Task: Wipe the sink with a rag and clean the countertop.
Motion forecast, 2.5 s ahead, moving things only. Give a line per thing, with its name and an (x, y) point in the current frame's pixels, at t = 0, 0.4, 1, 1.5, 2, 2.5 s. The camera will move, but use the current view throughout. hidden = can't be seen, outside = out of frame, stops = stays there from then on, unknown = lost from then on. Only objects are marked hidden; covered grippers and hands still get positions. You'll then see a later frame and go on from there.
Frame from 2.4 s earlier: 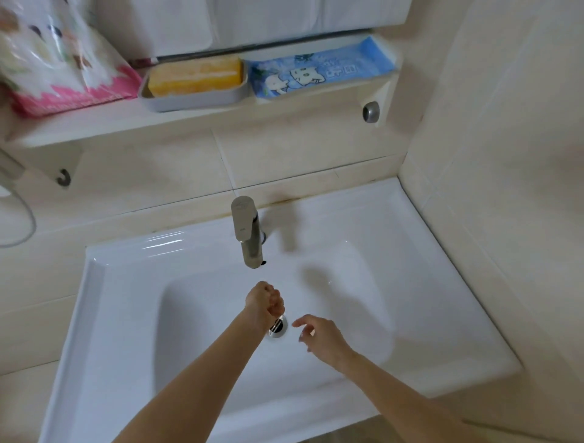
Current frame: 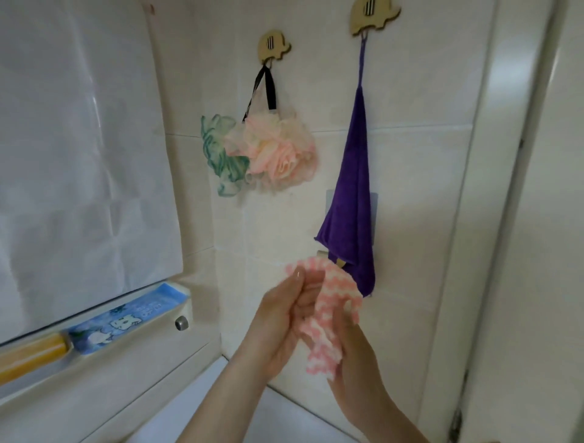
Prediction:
pink and white striped rag: hidden hidden (371, 208) (371, 189) (368, 166) (362, 140)

